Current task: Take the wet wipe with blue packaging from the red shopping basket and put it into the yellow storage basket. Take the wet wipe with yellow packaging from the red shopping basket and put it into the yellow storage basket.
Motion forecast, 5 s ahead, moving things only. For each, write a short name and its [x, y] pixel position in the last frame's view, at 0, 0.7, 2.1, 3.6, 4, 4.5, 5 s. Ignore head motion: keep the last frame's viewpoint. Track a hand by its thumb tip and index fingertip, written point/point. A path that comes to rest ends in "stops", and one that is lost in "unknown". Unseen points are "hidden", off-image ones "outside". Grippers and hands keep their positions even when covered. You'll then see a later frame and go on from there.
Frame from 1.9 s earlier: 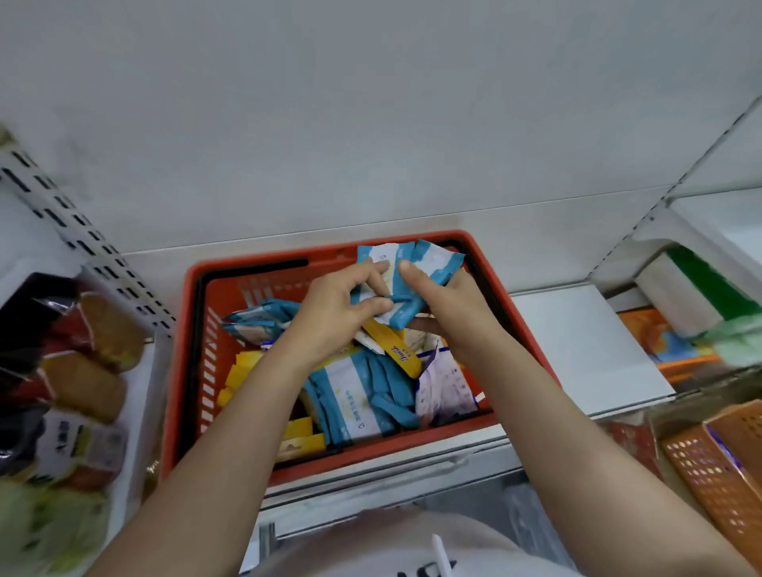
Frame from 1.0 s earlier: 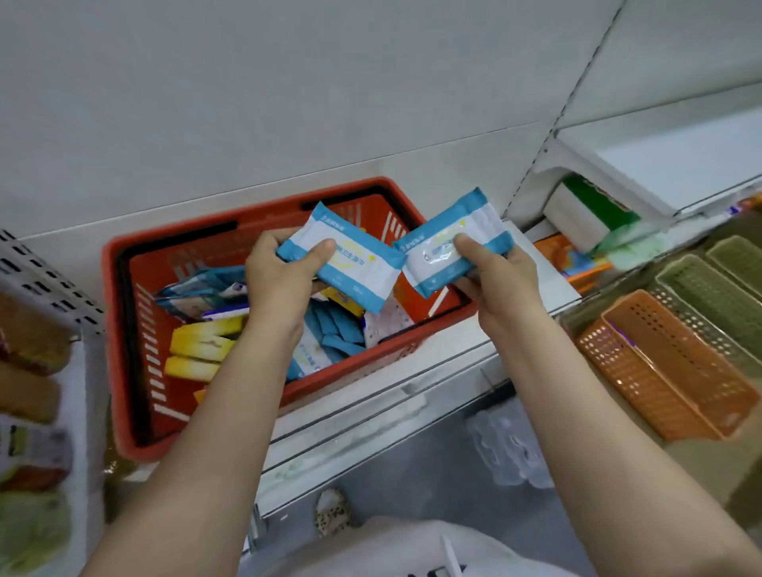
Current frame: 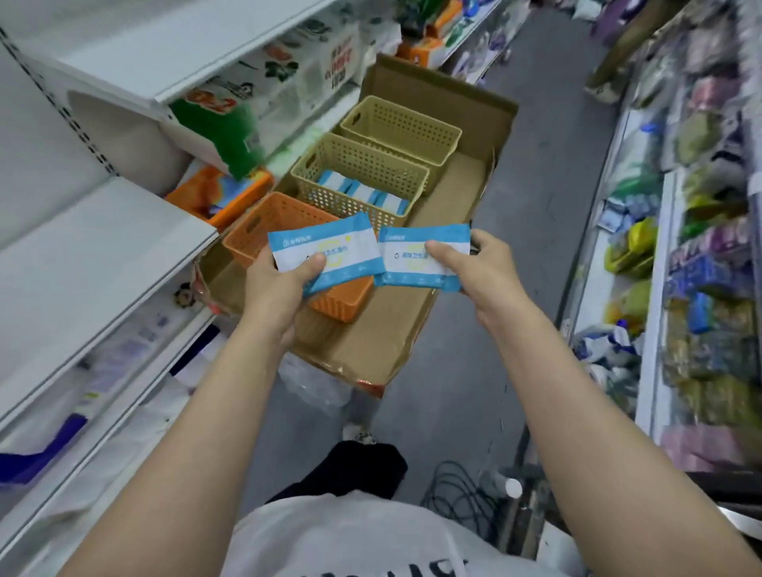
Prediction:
blue wet wipe pack: [326, 252] [319, 185] [361, 170] [368, 189] [368, 189] [368, 189] hidden
blue wet wipe pack: [423, 257] [390, 177] [341, 181] [341, 181] [341, 181] [341, 181] hidden
left hand: [326, 258]/[309, 244] [316, 181]/[299, 188] [342, 175]/[317, 186] [339, 180]/[316, 190] [242, 305]/[207, 303] outside outside
right hand: [426, 246]/[439, 242] [394, 163]/[390, 154] [359, 163]/[348, 163] [359, 145]/[351, 144] [307, 167]/[287, 157] outside outside

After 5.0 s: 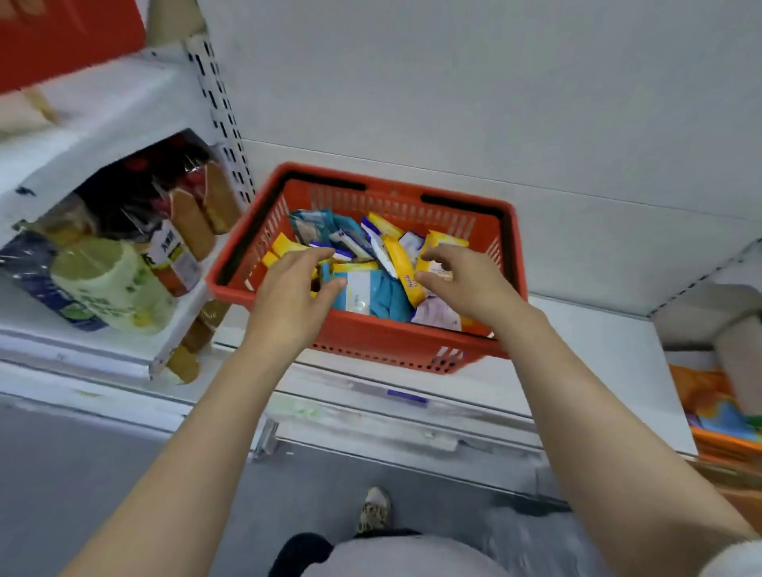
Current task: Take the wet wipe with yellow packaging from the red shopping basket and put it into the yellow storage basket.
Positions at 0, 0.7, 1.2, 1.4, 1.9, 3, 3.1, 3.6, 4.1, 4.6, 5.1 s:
yellow wet wipe pack: [441, 253] [421, 236] [435, 238] [483, 248] [505, 277] [459, 251] [462, 258] [550, 351] outside outside outside
yellow wet wipe pack: hidden hidden [400, 204] [400, 204] [431, 218] [313, 134] [312, 139] [439, 349] outside outside outside
left hand: [339, 278]/[330, 251] [406, 204]/[392, 183] [425, 213]/[426, 186] [434, 205]/[426, 194] [451, 243]/[443, 236] [374, 242]/[373, 242] [378, 246]/[376, 245] [490, 349]/[505, 247] outside outside [730, 494]/[701, 479]
right hand: [416, 276]/[422, 259] [414, 239]/[424, 235] [423, 229]/[451, 207] [468, 222]/[493, 226] [499, 245]/[517, 257] [407, 218]/[424, 221] [406, 221]/[421, 224] [482, 369]/[524, 346] outside outside outside

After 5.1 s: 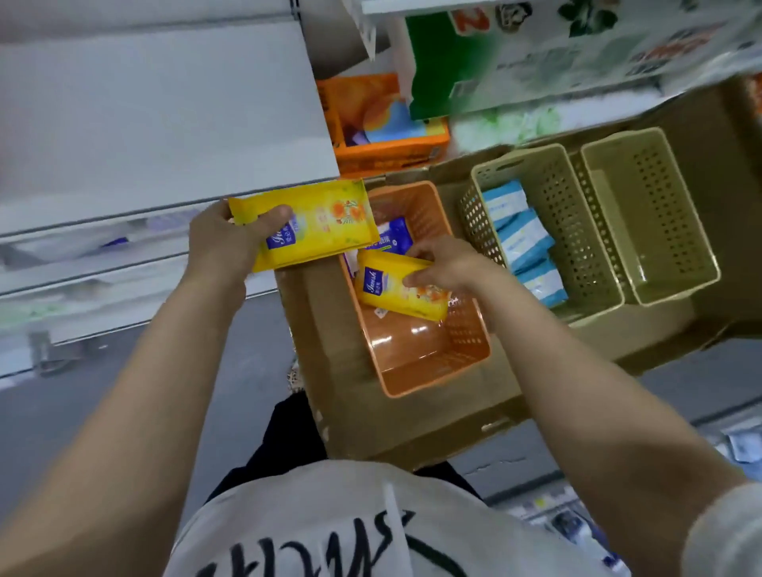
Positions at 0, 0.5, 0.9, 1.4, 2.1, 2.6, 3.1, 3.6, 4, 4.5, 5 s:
yellow wet wipe pack: [402, 284] [507, 236] [620, 192] [666, 180] [589, 186] [584, 186] [590, 186] [607, 180] [622, 175] stops
yellow wet wipe pack: [305, 222] [449, 235] [600, 214] [713, 164] [652, 201] [639, 201] [652, 192] [657, 180] [681, 175] [715, 156] [648, 214]
yellow storage basket: [648, 217] [648, 217] [648, 217] [648, 217] [616, 212] [618, 209] [631, 206] [636, 198] [645, 195] [654, 195] [646, 199]
left hand: [290, 207]/[271, 203] [393, 213]/[376, 208] [508, 193]/[494, 189] [604, 168]/[590, 171] [585, 202]/[559, 204] [576, 201]/[550, 202] [585, 193]/[564, 191] [586, 183]/[568, 180] [609, 175]/[588, 173] [655, 190]/[612, 176] [627, 207]/[612, 184]
right hand: [404, 284]/[405, 259] [512, 239]/[521, 225] [636, 200]/[642, 181] [667, 176]/[658, 157] [595, 179]/[580, 156] [593, 200]/[574, 164] [600, 201]/[582, 164] [624, 200]/[611, 169] [624, 166]/[617, 164] [679, 154]/[673, 148] [622, 213]/[616, 197]

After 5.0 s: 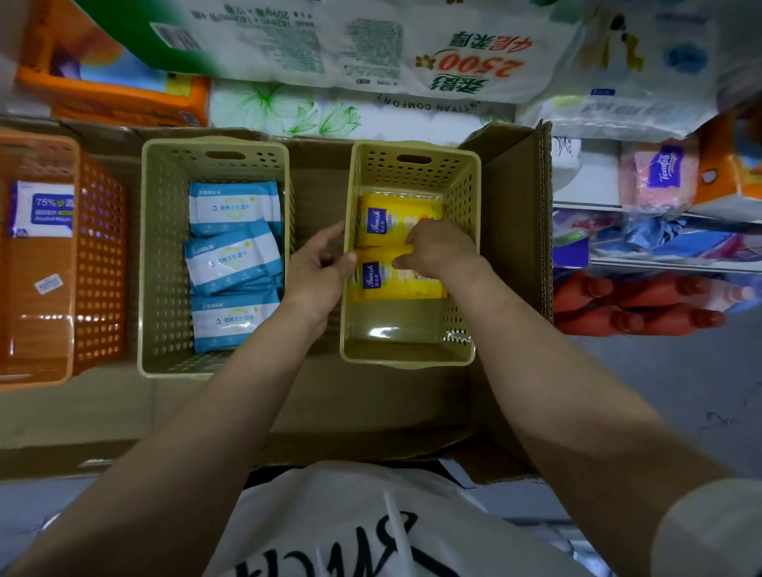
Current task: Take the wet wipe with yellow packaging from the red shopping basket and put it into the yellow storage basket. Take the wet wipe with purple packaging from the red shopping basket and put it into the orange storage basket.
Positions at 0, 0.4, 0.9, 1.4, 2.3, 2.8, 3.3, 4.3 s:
yellow wet wipe pack: [399, 274] [391, 278] [389, 259] [392, 262] [419, 269] stops
left hand: [352, 254]/[348, 219] [347, 253]/[343, 220] [346, 255]/[340, 222] [343, 250]/[331, 222] outside unknown
right hand: [391, 263]/[410, 242] [387, 304]/[397, 252] [395, 279]/[401, 235] [385, 278]/[398, 237] outside outside outside outside

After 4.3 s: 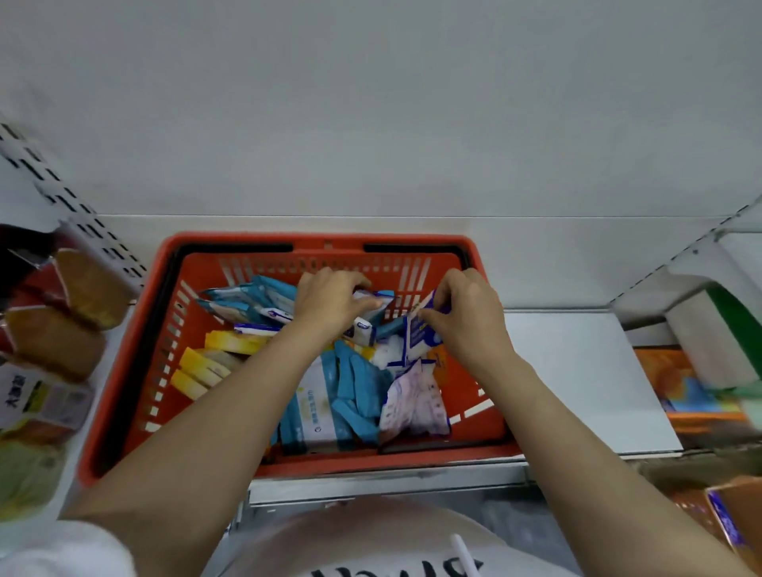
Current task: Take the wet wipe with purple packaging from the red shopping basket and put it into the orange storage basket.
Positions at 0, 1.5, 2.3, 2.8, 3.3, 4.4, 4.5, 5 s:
purple alcohol wipe pack: [419, 330] [394, 324] outside outside outside outside stops
purple alcohol wipe pack: [371, 303] [338, 310] outside outside outside outside outside outside
left hand: [384, 296]/[371, 282] [355, 309]/[320, 263] outside outside outside/[755, 504] outside outside/[734, 559] outside/[721, 569]
right hand: [420, 311]/[438, 303] [370, 322]/[393, 307] outside outside outside outside outside outside

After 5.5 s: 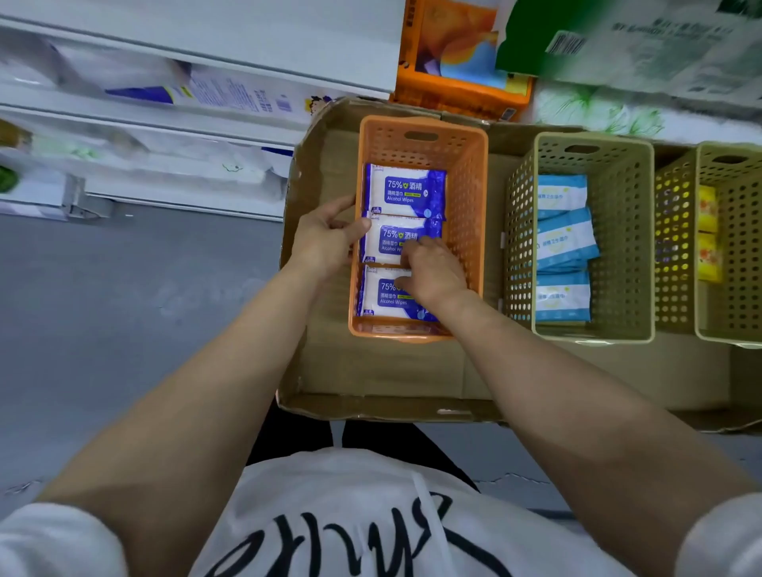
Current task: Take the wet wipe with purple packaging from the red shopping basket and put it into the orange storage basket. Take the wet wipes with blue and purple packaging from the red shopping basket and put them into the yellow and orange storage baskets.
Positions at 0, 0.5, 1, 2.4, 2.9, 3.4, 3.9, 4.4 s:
left hand: [369, 214]/[355, 195] [289, 192]/[284, 158] outside outside outside outside outside outside
right hand: [397, 277]/[405, 254] [382, 184]/[398, 160] outside outside outside outside outside outside

